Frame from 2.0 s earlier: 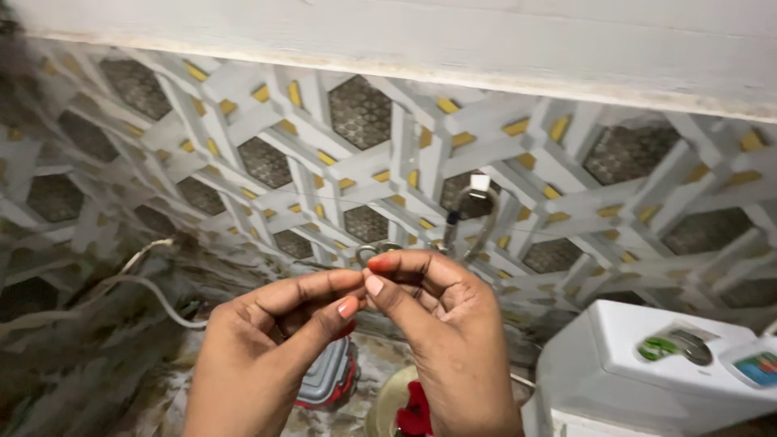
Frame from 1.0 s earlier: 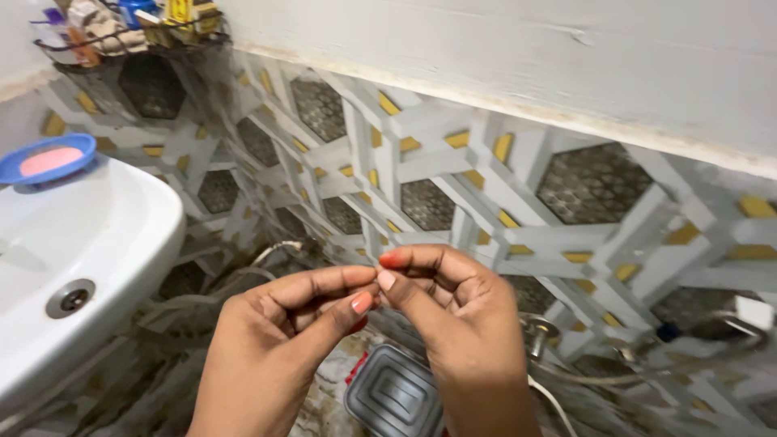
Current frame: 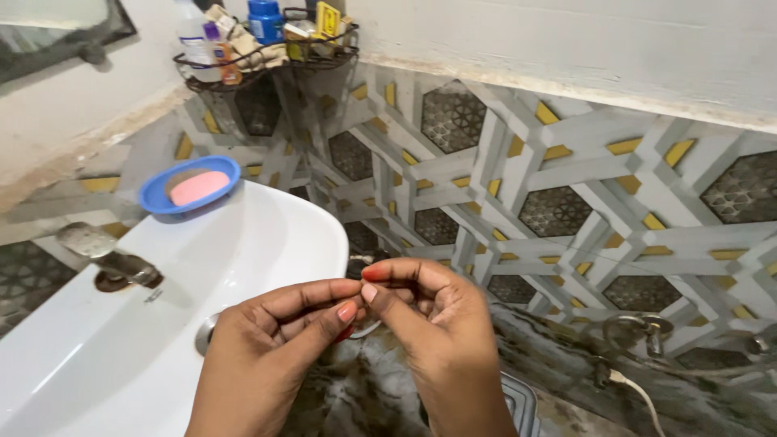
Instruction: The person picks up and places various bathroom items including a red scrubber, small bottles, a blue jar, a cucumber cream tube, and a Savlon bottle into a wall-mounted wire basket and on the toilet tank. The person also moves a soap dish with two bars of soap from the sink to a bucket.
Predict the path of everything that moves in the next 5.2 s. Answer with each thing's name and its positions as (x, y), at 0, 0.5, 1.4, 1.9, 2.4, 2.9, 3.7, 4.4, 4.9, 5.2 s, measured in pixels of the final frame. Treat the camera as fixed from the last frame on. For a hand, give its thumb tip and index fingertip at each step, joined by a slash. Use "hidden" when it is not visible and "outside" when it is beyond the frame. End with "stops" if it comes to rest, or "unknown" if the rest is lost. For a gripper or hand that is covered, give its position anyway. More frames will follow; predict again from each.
blue soap dish with two soap bars: (191, 185) (191, 185) (191, 185) (191, 185) (191, 185) (197, 187) (201, 192) (211, 187) (230, 193) (238, 196)
left hand: (342, 313)/(350, 287) (290, 300)/(300, 283) (203, 249)/(197, 228) (208, 243)/(185, 209) (201, 238)/(175, 201) (187, 228)/(174, 206) (189, 224)/(178, 218) (194, 222)/(182, 209) (205, 230)/(192, 211) (210, 229)/(197, 209)
right hand: (373, 290)/(367, 273) (312, 278)/(310, 268) (247, 242)/(247, 239) (239, 243)/(243, 230) (247, 241)/(252, 219) (238, 248)/(241, 227) (233, 248)/(234, 232) (236, 242)/(237, 228) (250, 221)/(266, 212) (278, 211)/(276, 224)

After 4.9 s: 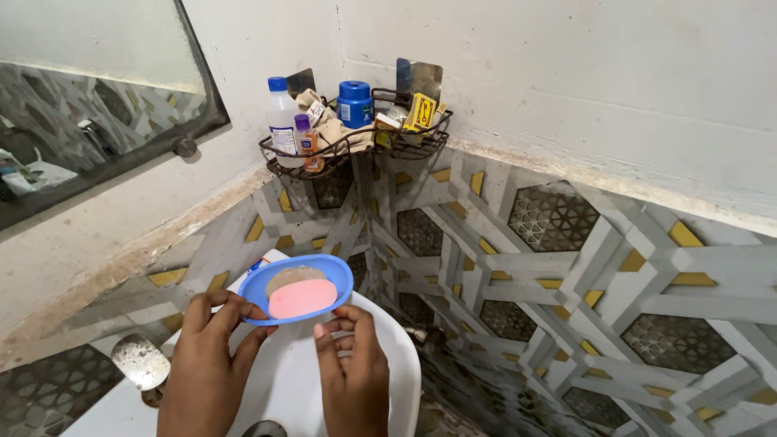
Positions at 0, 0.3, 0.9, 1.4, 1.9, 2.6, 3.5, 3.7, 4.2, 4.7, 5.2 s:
blue soap dish with two soap bars: (296, 289) (305, 295) (331, 329) (409, 392) outside outside outside outside outside outside outside
left hand: (264, 332)/(251, 308) (270, 334)/(258, 309) (286, 369)/(278, 340) (353, 433)/(347, 399) outside outside outside outside outside outside outside
right hand: (317, 328)/(334, 311) (350, 315)/(344, 326) (378, 343)/(369, 361) (466, 402)/(453, 418) outside outside unknown

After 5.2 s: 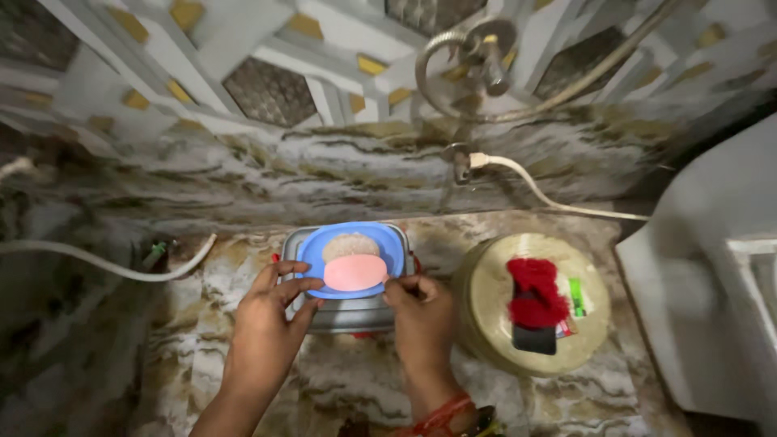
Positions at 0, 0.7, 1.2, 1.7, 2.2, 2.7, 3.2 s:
blue soap dish with two soap bars: (352, 259) (367, 253) (365, 256) (364, 261) (365, 260) (361, 265) (361, 265)
left hand: (315, 302)/(315, 284) (339, 283)/(343, 270) (338, 284)/(343, 273) (341, 287)/(343, 273) (345, 288)/(348, 272) (348, 292)/(348, 275) (346, 287)/(343, 269)
right hand: (388, 281)/(389, 290) (386, 271)/(388, 279) (384, 273)/(386, 280) (381, 282)/(384, 291) (383, 282)/(382, 288) (384, 283)/(379, 287) (379, 284)/(373, 285)

